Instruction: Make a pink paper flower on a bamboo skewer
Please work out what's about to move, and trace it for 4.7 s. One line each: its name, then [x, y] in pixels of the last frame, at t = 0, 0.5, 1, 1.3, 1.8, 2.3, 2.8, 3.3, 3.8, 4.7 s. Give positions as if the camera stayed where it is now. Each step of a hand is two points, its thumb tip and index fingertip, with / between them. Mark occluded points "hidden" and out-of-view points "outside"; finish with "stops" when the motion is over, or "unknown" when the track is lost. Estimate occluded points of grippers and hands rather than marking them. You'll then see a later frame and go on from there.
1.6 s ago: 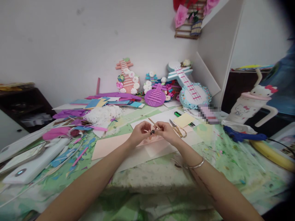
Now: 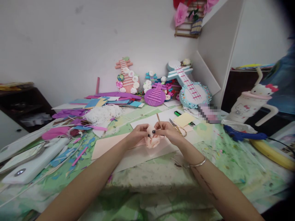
bamboo skewer: [160, 124] [154, 122] [154, 121] [154, 121] [153, 122] [154, 122] [155, 122] [155, 121] [155, 121] [154, 118]
left hand: [151, 138]/[153, 133] [152, 134]/[151, 130] [152, 130]/[148, 126] [152, 129]/[148, 127] [152, 129]/[148, 128] [152, 129]/[148, 127] [153, 130]/[150, 128] [151, 128]/[150, 129] [153, 128]/[150, 128] [154, 131]/[153, 133]

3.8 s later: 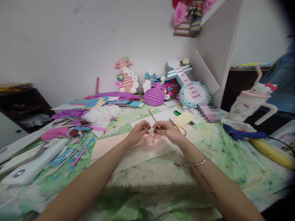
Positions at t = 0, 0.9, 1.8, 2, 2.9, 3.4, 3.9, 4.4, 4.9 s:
bamboo skewer: [155, 120] [154, 118] [153, 120] [153, 122] [151, 126] [150, 128] stops
left hand: [152, 127]/[150, 128] [153, 131]/[152, 133] [153, 134]/[151, 132] [153, 134]/[151, 132] [153, 130]/[152, 129] [152, 131]/[151, 129] [151, 131]/[150, 128] [151, 127]/[150, 129] [150, 129]/[150, 129]
right hand: [155, 132]/[154, 131] [154, 129]/[155, 129] [156, 134]/[155, 130] [156, 134]/[158, 132] [153, 132]/[155, 133] [157, 129]/[154, 130] [158, 127]/[149, 126] [157, 127]/[150, 125] [156, 128]/[156, 129]

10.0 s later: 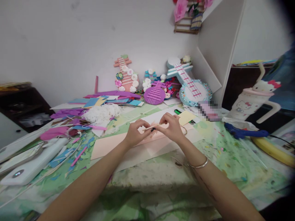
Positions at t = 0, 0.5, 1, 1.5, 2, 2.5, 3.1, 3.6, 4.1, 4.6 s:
left hand: [153, 129]/[150, 130] [152, 129]/[151, 130] [153, 131]/[152, 132] [153, 132]/[153, 134] [153, 132]/[152, 134] [153, 133]/[152, 134] [153, 132]/[150, 133] [147, 132]/[151, 131] [144, 129]/[150, 130] [148, 129]/[150, 130]
right hand: [155, 125]/[162, 125] [155, 127]/[156, 125] [155, 131]/[154, 132] [156, 133]/[154, 133] [157, 135]/[154, 136] [156, 136]/[154, 136] [154, 134]/[154, 134] stops

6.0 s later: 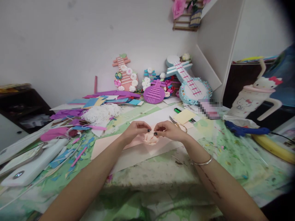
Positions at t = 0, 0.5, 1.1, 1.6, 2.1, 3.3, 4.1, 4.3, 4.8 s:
pink paper flower: [151, 138] [151, 138] [152, 139] [152, 131] [151, 130] [151, 132] [151, 131] stops
bamboo skewer: [156, 132] [156, 132] [156, 132] [154, 127] [153, 124] [150, 125] stops
left hand: [149, 132]/[150, 130] [149, 133]/[151, 130] [152, 134]/[151, 132] [151, 130]/[149, 126] [151, 127]/[149, 125] [147, 126]/[147, 123] [147, 125]/[148, 125] stops
right hand: [155, 134]/[155, 135] [155, 134]/[153, 134] [154, 134]/[154, 136] [156, 128]/[156, 129] [156, 125]/[157, 127] [151, 125]/[153, 127] [153, 125]/[154, 126] stops

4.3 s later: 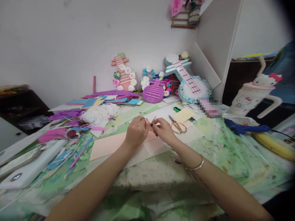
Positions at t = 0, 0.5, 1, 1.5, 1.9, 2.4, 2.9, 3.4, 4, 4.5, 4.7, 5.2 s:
bamboo skewer: [149, 123] [150, 123] [149, 123] [148, 124] [149, 124] [148, 124] [149, 127] [148, 129] stops
left hand: [146, 124]/[147, 125] [145, 124]/[147, 125] [146, 123]/[144, 122] [144, 124]/[144, 121] [144, 125]/[146, 124] [145, 123]/[145, 120] [146, 129]/[148, 128] [151, 129]/[148, 130] [150, 131]/[148, 131] stops
right hand: [152, 124]/[153, 126] [153, 124]/[154, 125] [153, 124]/[154, 125] [152, 125]/[152, 127] [153, 125]/[153, 126] [153, 126]/[152, 127] [156, 127]/[152, 129] stops

